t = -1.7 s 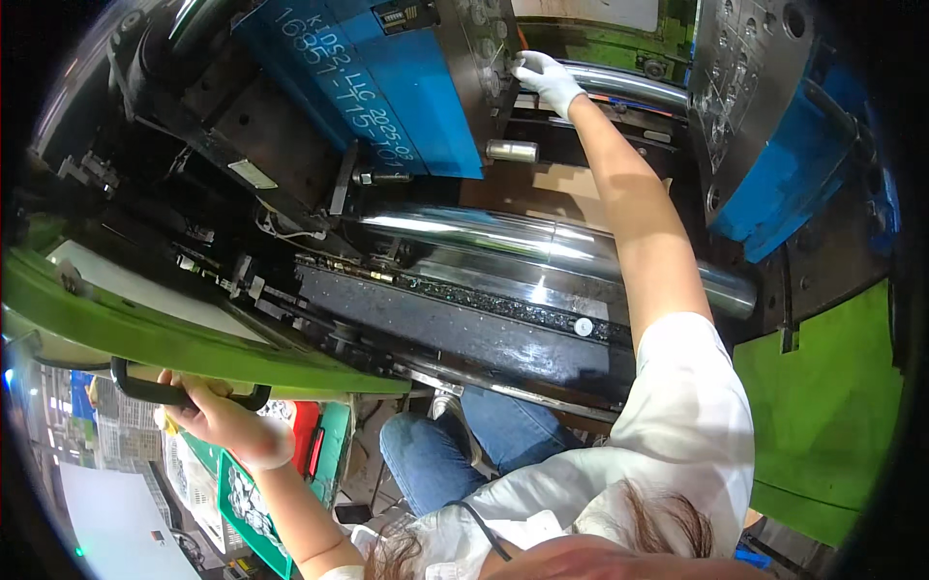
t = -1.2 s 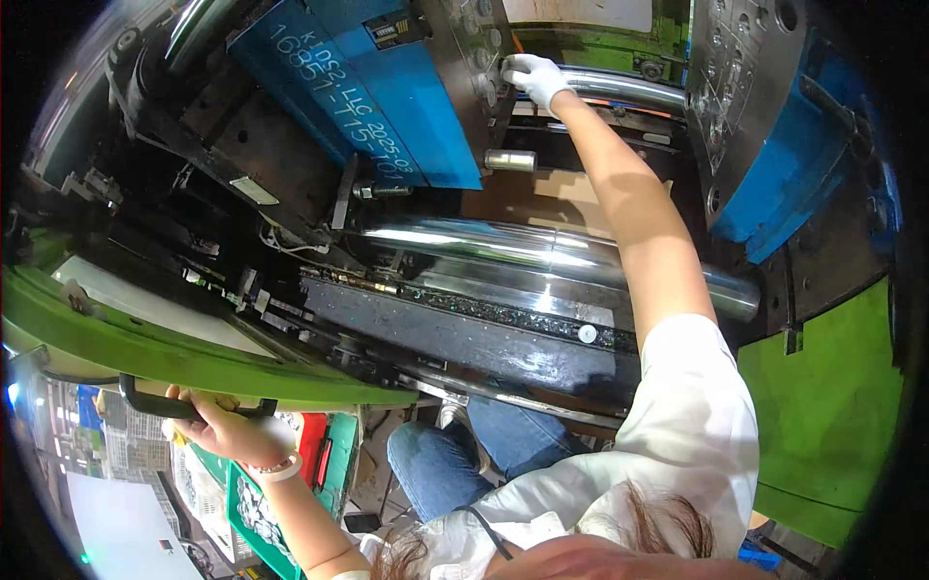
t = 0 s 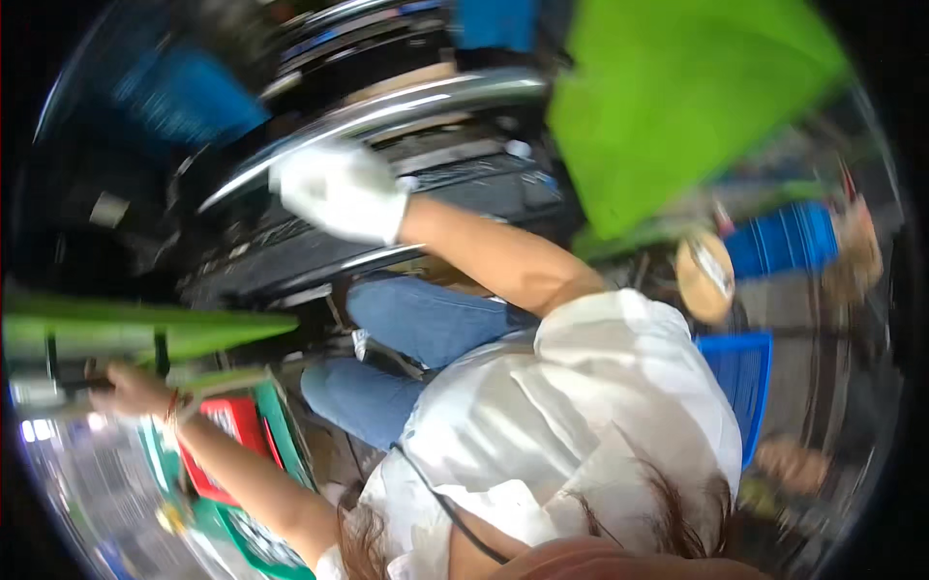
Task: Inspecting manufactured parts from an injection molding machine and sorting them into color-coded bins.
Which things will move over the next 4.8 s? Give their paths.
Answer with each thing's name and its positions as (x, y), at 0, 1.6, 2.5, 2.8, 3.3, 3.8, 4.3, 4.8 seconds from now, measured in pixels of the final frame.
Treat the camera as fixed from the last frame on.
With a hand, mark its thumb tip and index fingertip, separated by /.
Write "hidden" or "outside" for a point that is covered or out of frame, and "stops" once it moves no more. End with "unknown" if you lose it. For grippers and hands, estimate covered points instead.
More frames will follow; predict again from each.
yellow and blue mallet: hidden (531, 275) (259, 43) outside outside (271, 28) (240, 25) (252, 14)
green sliding safety door with black handle: (116, 341) (92, 329) (87, 346) (87, 339) stops
left hand: (104, 364)/(90, 382) (113, 355)/(104, 363) (110, 377)/(102, 375) stops
right hand: (304, 199)/(297, 189) (542, 303)/(542, 277) (239, 53)/(246, 51) outside outside (262, 28)/(268, 25) (231, 32)/(237, 27) (233, 31)/(244, 24)

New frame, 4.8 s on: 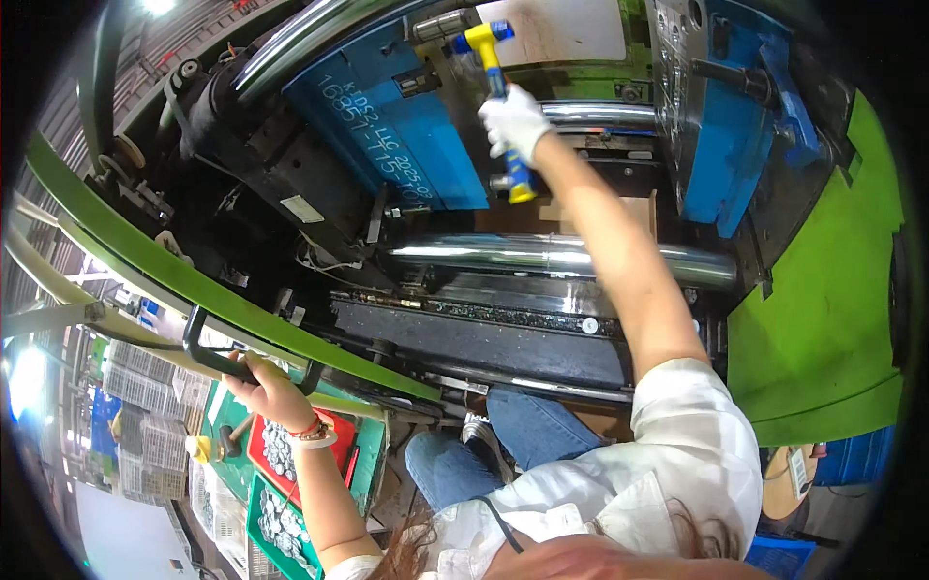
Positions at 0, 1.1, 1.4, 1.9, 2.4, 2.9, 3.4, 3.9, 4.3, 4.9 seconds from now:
yellow and blue mallet: (501, 99) (556, 62) (518, 65) (537, 58) (579, 70) (563, 89) (567, 70) (567, 76) (588, 96) (531, 116)
right hand: (480, 107)/(491, 105) (542, 49)/(543, 56) (495, 67)/(502, 70) (514, 53)/(520, 57) (560, 58)/(562, 63) (548, 75)/(547, 78) (550, 59)/(550, 64) (547, 66)/(546, 71) (564, 84)/(566, 92) (519, 103)/(519, 110)

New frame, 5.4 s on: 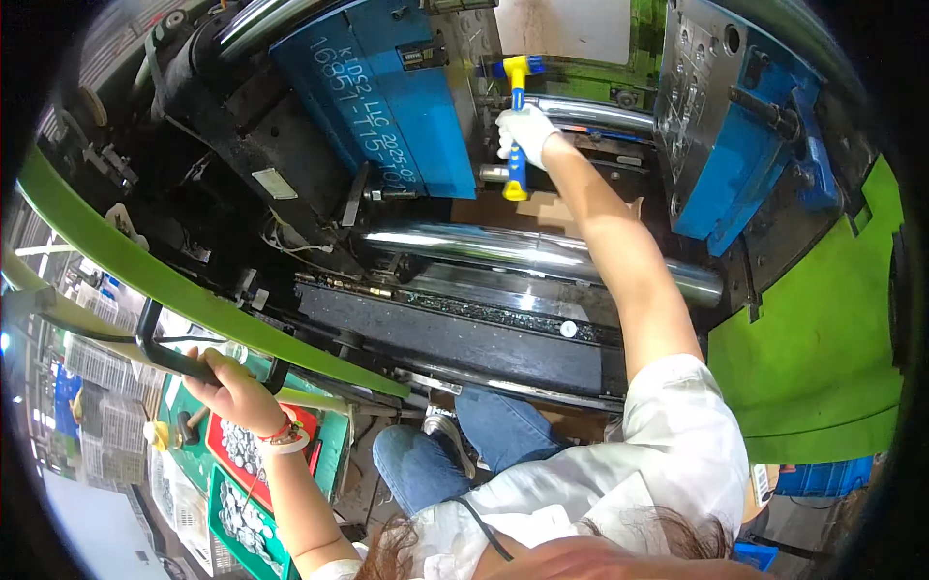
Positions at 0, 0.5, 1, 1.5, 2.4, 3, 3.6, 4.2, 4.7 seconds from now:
yellow and blue mallet: (518, 119) (536, 111) (522, 146) (543, 142) (526, 143) (541, 153) (566, 122) (524, 141) (652, 323)
left hand: (207, 355)/(194, 346) (209, 358)/(196, 348) (211, 351)/(202, 343) (209, 352)/(201, 343) (210, 352)/(201, 343) (210, 353)/(198, 343) (207, 354)/(193, 345) (205, 351)/(191, 344) (214, 337)/(206, 332)
right hand: (504, 110)/(508, 112) (516, 101)/(518, 107) (503, 139)/(508, 145) (524, 133)/(525, 138) (501, 135)/(505, 140) (529, 133)/(533, 140) (545, 105)/(543, 109) (503, 126)/(511, 132) (629, 301)/(634, 286)

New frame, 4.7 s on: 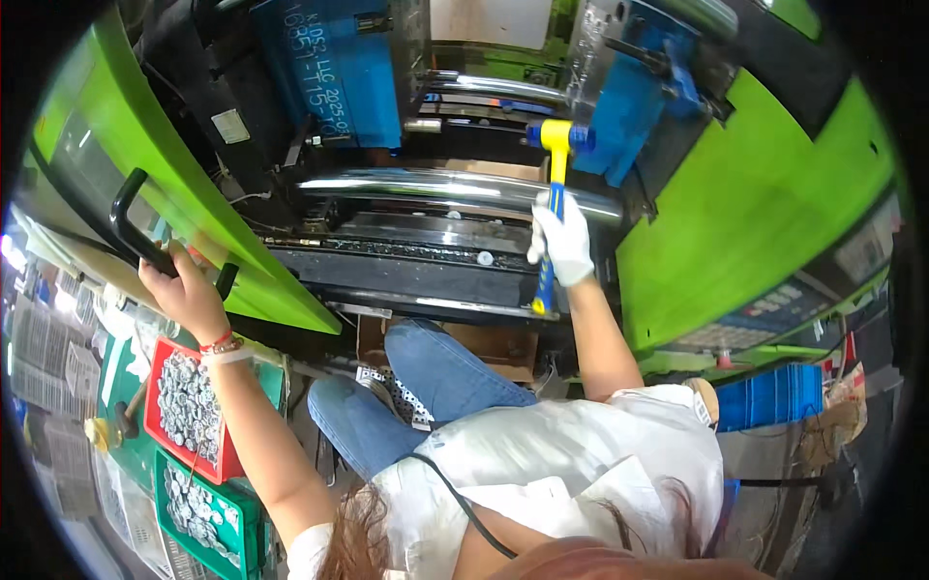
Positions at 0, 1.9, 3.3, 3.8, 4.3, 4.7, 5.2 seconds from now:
yellow and blue mallet: (555, 206) (625, 477) (619, 470) stops
green sliding safety door with black handle: (167, 210) hidden hidden (503, 303) stops
right hand: (536, 210)/(539, 200) (601, 471)/(608, 476) (630, 510)/(629, 516) (643, 441)/(649, 439) (525, 371)/(525, 365) (453, 357)/(454, 353) (448, 343)/(452, 338)

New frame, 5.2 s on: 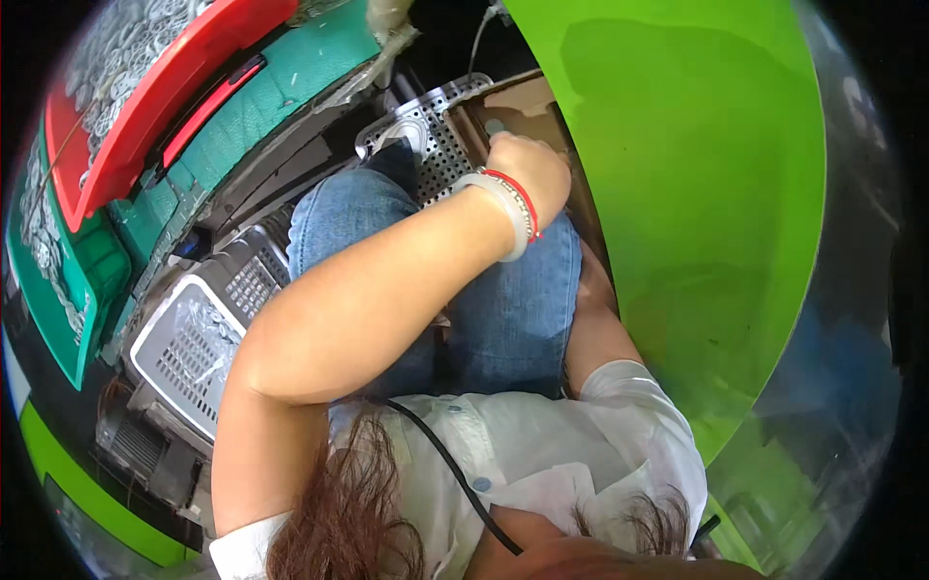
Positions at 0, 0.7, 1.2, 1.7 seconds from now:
thin plastic runner sprue: (572, 196) (578, 213) (574, 451) hidden
left hand: (542, 176)/(535, 175) (510, 132)/(500, 114) (456, 140)/(456, 117) (462, 159)/(469, 138)
right hand: (524, 185)/(529, 183) (563, 200)/(571, 192) (552, 444)/(553, 439) (555, 328)/(556, 320)

